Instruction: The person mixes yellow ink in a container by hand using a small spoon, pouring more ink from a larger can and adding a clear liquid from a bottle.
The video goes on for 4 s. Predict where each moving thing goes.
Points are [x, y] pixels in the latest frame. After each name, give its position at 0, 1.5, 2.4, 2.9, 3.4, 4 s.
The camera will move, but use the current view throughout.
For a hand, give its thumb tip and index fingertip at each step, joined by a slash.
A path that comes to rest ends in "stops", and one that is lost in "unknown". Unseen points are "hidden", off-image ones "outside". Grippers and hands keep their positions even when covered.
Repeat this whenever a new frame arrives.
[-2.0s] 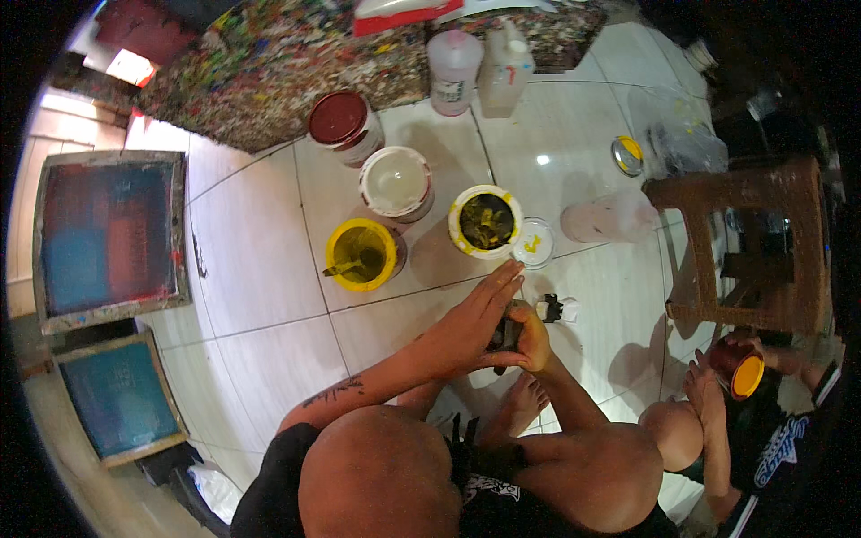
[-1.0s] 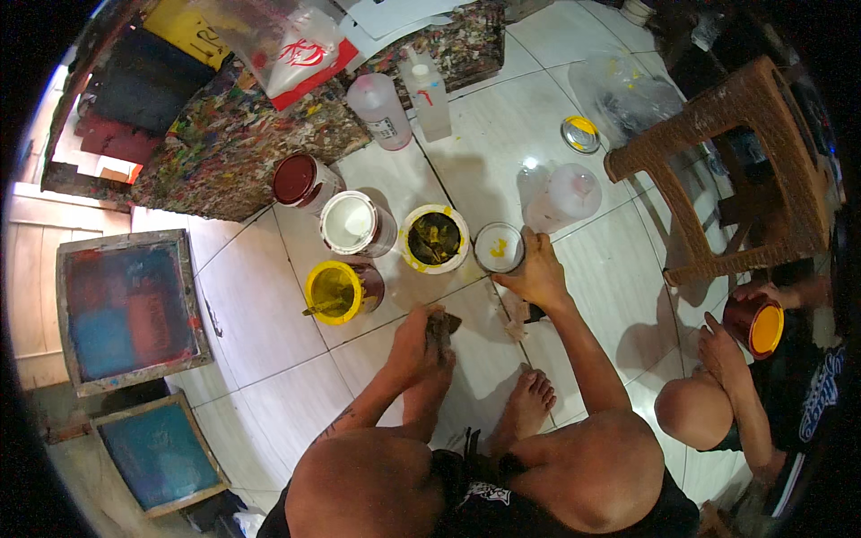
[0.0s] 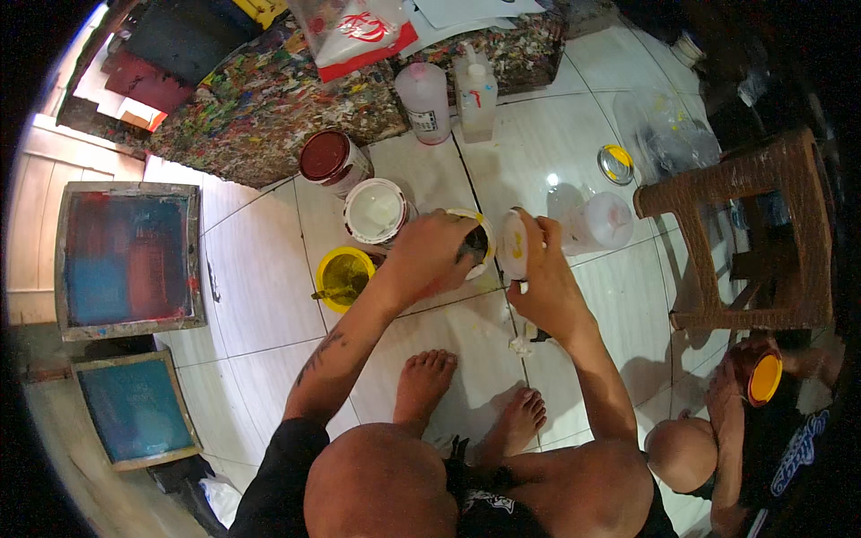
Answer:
white ink can with drip stains: [471, 242] [461, 248] [498, 271] [729, 428] [774, 436] [733, 442]
red lid with white underside: [515, 245] [460, 246] [529, 280] [765, 476] [788, 451] [758, 472]
left hand: [461, 255]/[457, 233] [435, 271]/[430, 256] [508, 299]/[471, 219] [741, 227]/[758, 196] [774, 207]/[788, 165] unknown
right hand: [520, 281]/[528, 214] [454, 285]/[454, 215] [495, 344]/[545, 244] [724, 442]/[775, 456] [767, 431]/[797, 449] [741, 459]/[767, 475]

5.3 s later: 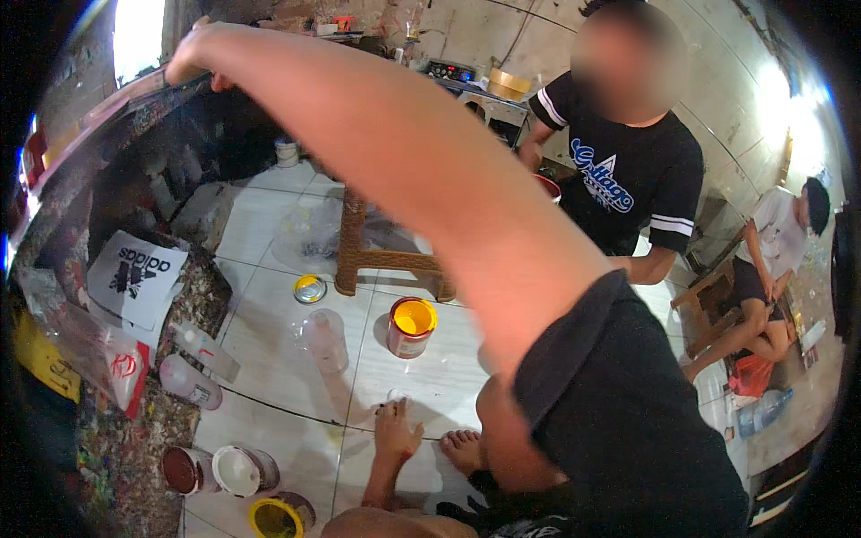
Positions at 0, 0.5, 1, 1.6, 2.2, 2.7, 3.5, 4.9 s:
red can of yellow ink: [412, 325] [412, 325] [412, 325] [412, 325] [412, 325] [412, 325] [412, 325] [409, 366]
yellow-rimmed mixing container: [280, 516] [280, 516] [280, 516] [280, 516] [280, 516] [280, 516] [280, 516] [324, 506]
black-stained white scrap: [394, 403] [394, 403] [394, 403] [394, 427] [410, 422] [411, 354] [290, 300] [253, 386]
left hand: [421, 424]/[405, 399] [405, 452]/[381, 425] [401, 470]/[374, 446] [400, 472]/[375, 454] [405, 428]/[400, 419] [363, 411]/[352, 408] [278, 331]/[278, 329] [357, 495]/[307, 506]
right hand: [188, 103]/[204, 63] [132, 104]/[158, 78] [414, 431]/[402, 406] [421, 440]/[399, 416] [419, 429]/[402, 409] [421, 370]/[426, 366] [304, 308]/[308, 302] [422, 386]/[412, 340]

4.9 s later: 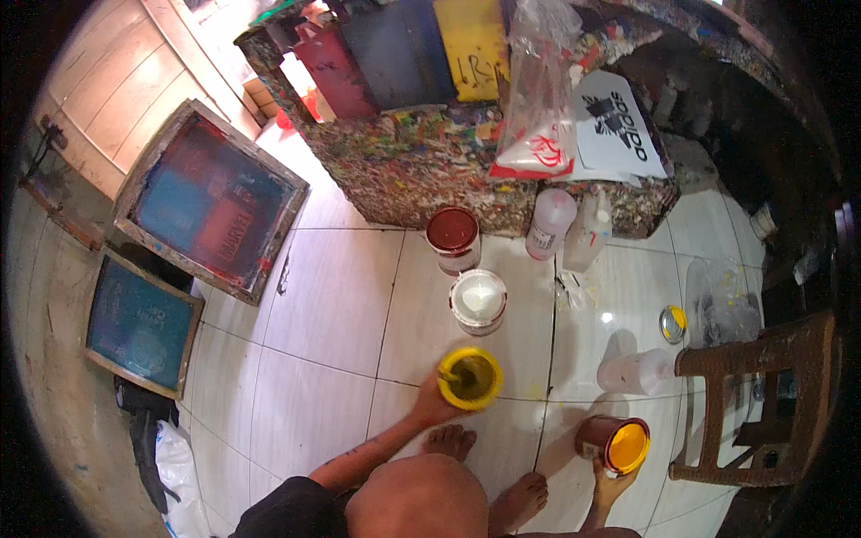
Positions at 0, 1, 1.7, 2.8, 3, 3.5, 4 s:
red can of yellow ink: [615, 443] [499, 356] [511, 357] [527, 358] [536, 363] [550, 367] [553, 376]
yellow-rimmed mixing container: [470, 378] [538, 392] stops
small ink-covered spoon: [453, 377] [453, 377] [541, 388] [555, 404] [573, 404] [570, 374] [534, 366]
left hand: [482, 407]/[463, 357] [486, 381]/[476, 304] [480, 372]/[507, 312] [485, 379]/[518, 311] [484, 380]/[531, 317] [492, 375]/[553, 323] [495, 380]/[555, 333]
right hand: [595, 458]/[642, 440] [524, 403]/[552, 352] [564, 393]/[564, 383] [578, 415]/[576, 403] [606, 423]/[607, 413] [611, 409]/[613, 395] [564, 393]/[565, 383]

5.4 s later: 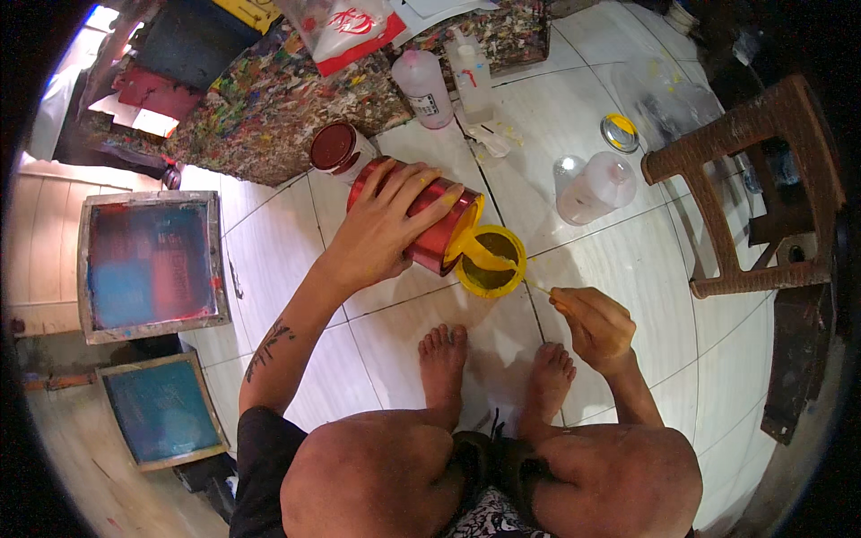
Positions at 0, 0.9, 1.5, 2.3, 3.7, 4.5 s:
red can of yellow ink: [424, 218] [431, 219] [443, 224] [425, 220] [429, 219] [439, 220]
small ink-covered spoon: [519, 274] [533, 273] [511, 245] [531, 272] [516, 280] [507, 244]
left hand: [410, 251]/[460, 189] [420, 248]/[471, 195] [427, 256]/[478, 200] [414, 245]/[467, 198] [419, 244]/[469, 193] [422, 251]/[474, 193]
right hand: [561, 305]/[559, 293] [571, 321]/[575, 303] [535, 259]/[527, 248] [586, 296]/[580, 283] [552, 322]/[547, 301] [544, 280]/[534, 259]

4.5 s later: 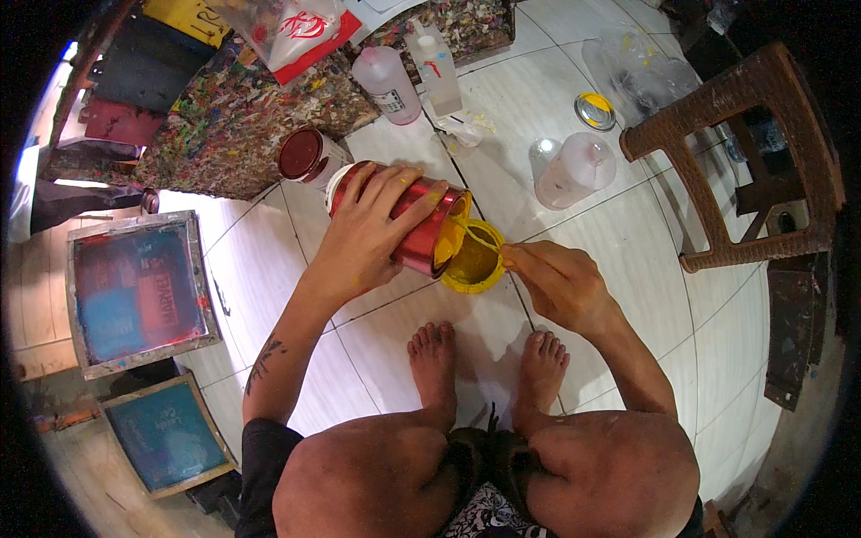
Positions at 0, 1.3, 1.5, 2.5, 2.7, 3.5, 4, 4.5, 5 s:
red can of yellow ink: [410, 221] [398, 226] [400, 225] [409, 235] [413, 234] [417, 236] [407, 224] [374, 228] [365, 264]
small ink-covered spoon: [482, 238] [494, 274] [500, 272] [503, 279] [506, 285] [507, 275] [506, 276] [509, 265] [482, 258]
left hand: [396, 253]/[443, 189] [388, 257]/[425, 189] [391, 255]/[426, 188] [399, 267]/[423, 194] [404, 267]/[423, 196] [412, 277]/[411, 196] [417, 265]/[372, 191] [413, 275]/[347, 196] [407, 318]/[373, 268]
right hand: [524, 272]/[512, 251] [528, 310]/[519, 296] [531, 314]/[520, 300] [547, 321]/[537, 309] [548, 330]/[538, 319] [544, 311]/[535, 296] [544, 316]/[537, 299] [547, 291]/[545, 282] [509, 275]/[488, 264]

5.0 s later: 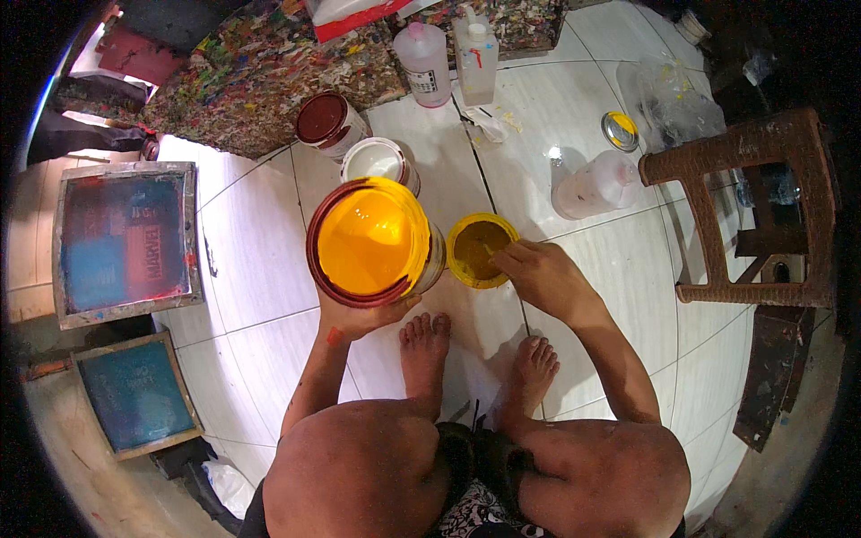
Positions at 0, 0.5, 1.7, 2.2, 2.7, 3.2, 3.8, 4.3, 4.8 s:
red can of yellow ink: [374, 243] [373, 275] [409, 257] [406, 249] [398, 249] [388, 248] [306, 195] [282, 180] [282, 180]
small ink-covered spoon: [492, 256] [488, 259] [491, 233] [491, 233] [491, 233] [491, 233] [491, 233] hidden hidden
red metal lid with yellow-stained underside: [619, 130] [619, 130] [624, 116] [479, 183] [398, 252] [390, 247] [297, 196] [272, 177] [272, 177]
white plastic jug with red mark: [475, 59] [475, 59] [475, 59] [475, 59] [475, 59] [475, 59] [483, 44] [562, 100] [614, 286]
left hand: [411, 306]/[381, 249] [415, 303]/[352, 250] [440, 289]/[384, 250] [455, 271]/[386, 242] [429, 269]/[392, 250] [401, 249]/[383, 228] [278, 209]/[281, 212] [560, 201]/[498, 101] [553, 301]/[579, 228]
right hand: [517, 277]/[498, 262] [506, 269]/[496, 259] [615, 140]/[646, 128] [529, 238]/[513, 143] [417, 290]/[386, 259] [423, 304]/[402, 262] [467, 62]/[506, 38] [549, 142]/[610, 96] [622, 326]/[654, 269]

